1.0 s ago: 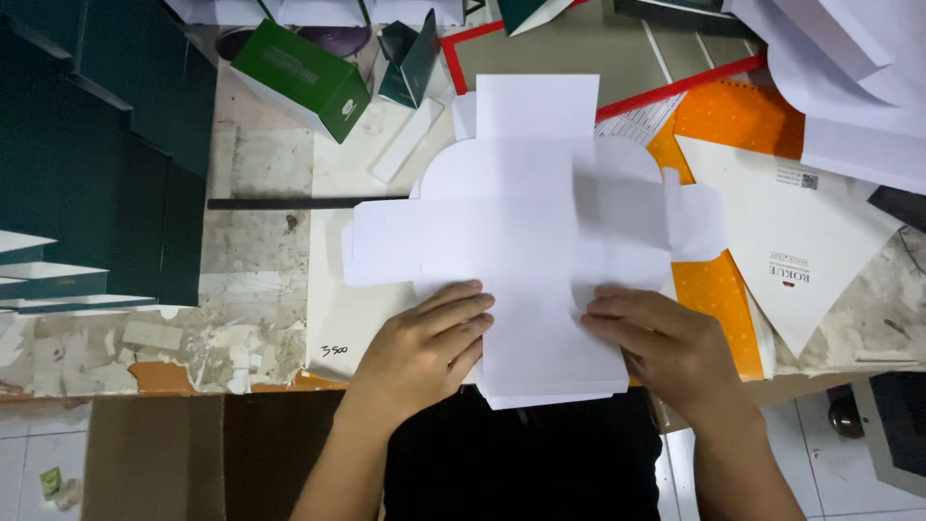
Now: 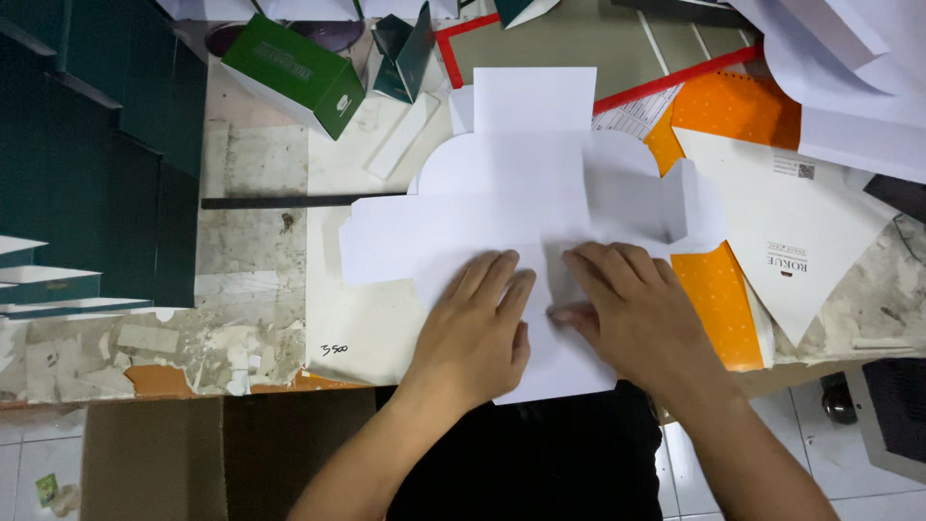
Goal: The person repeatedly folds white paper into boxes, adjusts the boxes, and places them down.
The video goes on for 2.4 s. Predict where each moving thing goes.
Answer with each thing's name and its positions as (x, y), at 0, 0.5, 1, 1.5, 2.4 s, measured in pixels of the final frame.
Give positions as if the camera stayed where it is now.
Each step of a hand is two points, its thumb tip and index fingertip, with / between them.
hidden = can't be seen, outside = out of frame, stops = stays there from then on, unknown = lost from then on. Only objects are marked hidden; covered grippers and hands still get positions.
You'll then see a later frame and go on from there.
white die-cut paper box blank: (532, 232) (537, 221) (534, 207) stops
left hand: (519, 320)/(530, 273) (511, 272)/(548, 216) (513, 226)/(508, 173) (508, 226)/(489, 165) (545, 224)/(546, 179)
right hand: (563, 312)/(567, 260) (582, 270)/(585, 260) (581, 222)/(590, 163) (581, 230)/(575, 185) (558, 239)/(572, 186)

